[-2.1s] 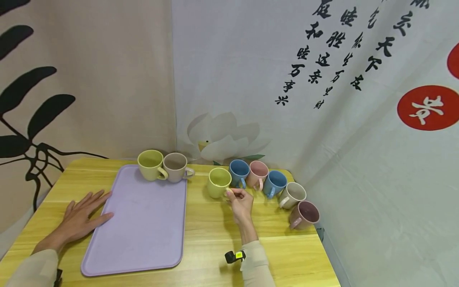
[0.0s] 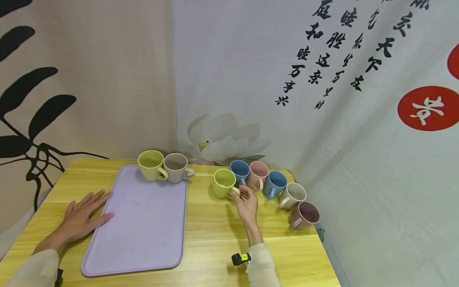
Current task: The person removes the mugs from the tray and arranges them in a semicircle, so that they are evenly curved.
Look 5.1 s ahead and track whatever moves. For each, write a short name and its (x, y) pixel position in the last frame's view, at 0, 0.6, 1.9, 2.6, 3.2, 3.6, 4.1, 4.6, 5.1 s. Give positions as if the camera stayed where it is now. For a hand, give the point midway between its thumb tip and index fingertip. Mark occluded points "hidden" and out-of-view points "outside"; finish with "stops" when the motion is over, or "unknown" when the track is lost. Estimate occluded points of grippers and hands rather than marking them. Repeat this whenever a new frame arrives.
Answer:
gray-beige mug: (176, 167) (176, 167) (176, 167) (176, 167) (176, 168) (177, 168) (179, 170) (180, 171) (182, 174)
right hand: (232, 189) (233, 185) (187, 172) (183, 171) (181, 174) (180, 174) (183, 176) (186, 177) (189, 183)

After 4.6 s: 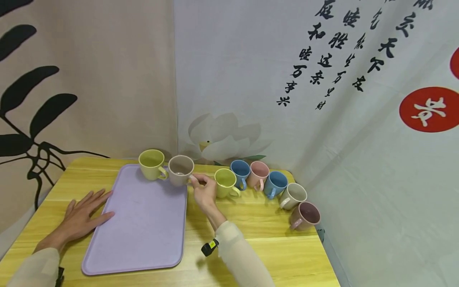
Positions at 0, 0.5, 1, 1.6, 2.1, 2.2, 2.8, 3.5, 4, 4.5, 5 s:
gray-beige mug: (181, 171) (183, 174) (187, 181) (195, 187) (205, 192) (208, 193) (216, 200) stops
right hand: (187, 177) (190, 183) (195, 191) (203, 196) (214, 200) (217, 200) (225, 203) (226, 203) (228, 202) stops

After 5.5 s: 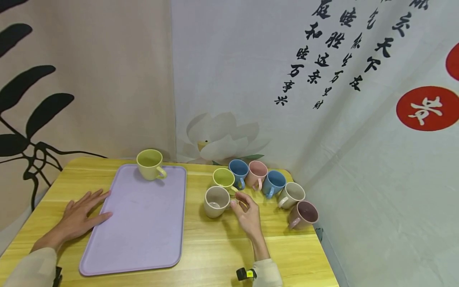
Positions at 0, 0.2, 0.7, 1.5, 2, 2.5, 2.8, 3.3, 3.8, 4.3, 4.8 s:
yellow-green mug: (150, 163) (150, 163) (150, 163) (150, 163) (150, 163) (150, 163) (150, 163) (150, 163) (151, 166) (154, 171) (153, 179)
right hand: (229, 197) (228, 194) (212, 187) (180, 180) (168, 177) (161, 174) (159, 173) (153, 175) (152, 175) (158, 177) (161, 184)

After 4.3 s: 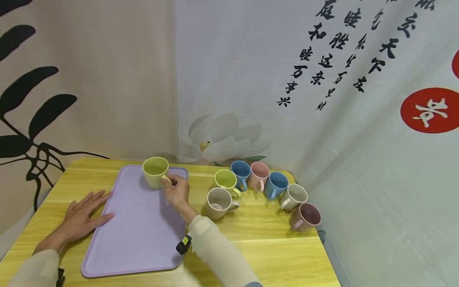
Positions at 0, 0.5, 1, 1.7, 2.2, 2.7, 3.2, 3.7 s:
yellow-green mug: (156, 172) (155, 180) (157, 191) (168, 206) (181, 215) (195, 221) (213, 225) hidden
right hand: (160, 178) (163, 185) (167, 195) (179, 211) (193, 219) (208, 223) (225, 226) unknown

